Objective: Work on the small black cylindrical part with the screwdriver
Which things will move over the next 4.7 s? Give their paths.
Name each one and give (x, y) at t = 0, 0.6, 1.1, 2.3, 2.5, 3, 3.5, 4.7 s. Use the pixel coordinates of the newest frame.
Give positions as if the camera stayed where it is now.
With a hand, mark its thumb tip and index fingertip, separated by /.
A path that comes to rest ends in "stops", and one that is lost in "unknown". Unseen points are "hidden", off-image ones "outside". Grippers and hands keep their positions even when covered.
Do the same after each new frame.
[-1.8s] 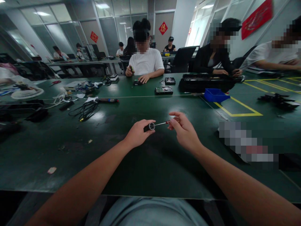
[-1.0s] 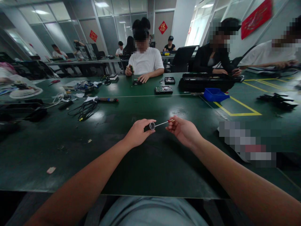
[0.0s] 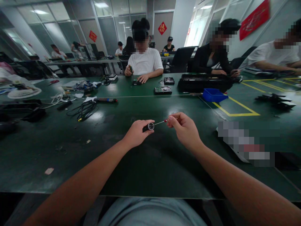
right hand: (169, 116)/(168, 119) (164, 124)/(163, 122) (168, 122)/(162, 125) (167, 119)/(166, 120) (170, 115)/(165, 119) (172, 114)/(169, 118) (166, 120)/(170, 129) (167, 121)/(162, 120)

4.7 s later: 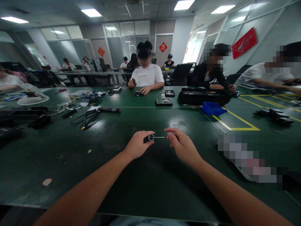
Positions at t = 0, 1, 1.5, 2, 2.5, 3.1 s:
small black cylindrical part with silver rim: (149, 138) (150, 139) (151, 139) (151, 139) (144, 133) (144, 137)
left hand: (153, 142)/(155, 134) (154, 143)/(157, 134) (154, 143)/(157, 135) (154, 144)/(156, 136) (148, 134)/(148, 130) (147, 139)/(146, 139)
right hand: (168, 133)/(164, 132) (174, 126)/(173, 131) (174, 129)/(171, 131) (170, 132)/(169, 134) stops

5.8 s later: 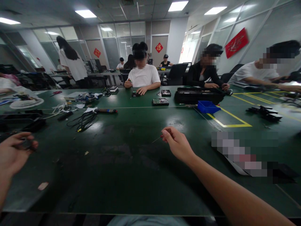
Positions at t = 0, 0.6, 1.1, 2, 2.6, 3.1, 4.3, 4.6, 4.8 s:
small black cylindrical part with silver rim: (24, 144) (141, 154) (148, 144) (147, 140) stops
left hand: (36, 138)/(38, 135) (143, 156)/(151, 154) (145, 149)/(152, 140) (149, 144)/(152, 136) (149, 144)/(152, 135) (149, 143)/(152, 135) (152, 145)/(154, 135) (152, 144)/(153, 133) (151, 143)/(153, 132)
right hand: (163, 131)/(161, 134) (164, 131)/(162, 129) (161, 132)/(163, 138) (166, 131)/(164, 130) (164, 134)/(161, 134) (166, 131)/(161, 134) (170, 127)/(167, 129) (168, 127)/(167, 131) (165, 130)/(167, 133)

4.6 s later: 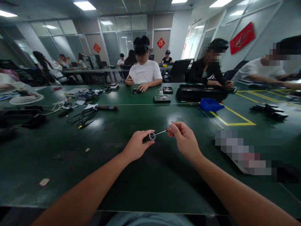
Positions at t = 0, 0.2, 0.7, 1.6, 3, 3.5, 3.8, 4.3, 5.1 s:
right hand: (171, 124)/(169, 128) (168, 127)/(169, 131) (168, 129)/(166, 130) (169, 129)/(167, 129) (167, 129)/(165, 132) (169, 128)/(165, 127) (172, 123)/(169, 127) (172, 124)/(168, 127) (166, 129)/(163, 132)

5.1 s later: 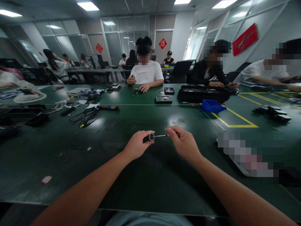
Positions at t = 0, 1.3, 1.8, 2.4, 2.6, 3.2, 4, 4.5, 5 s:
right hand: (168, 130)/(165, 132) (170, 130)/(166, 130) (171, 124)/(168, 129) (173, 126)/(170, 130) (172, 128)/(170, 131) (169, 132)/(168, 133) (166, 134)/(166, 135) (167, 133)/(166, 135) (168, 132)/(168, 134)

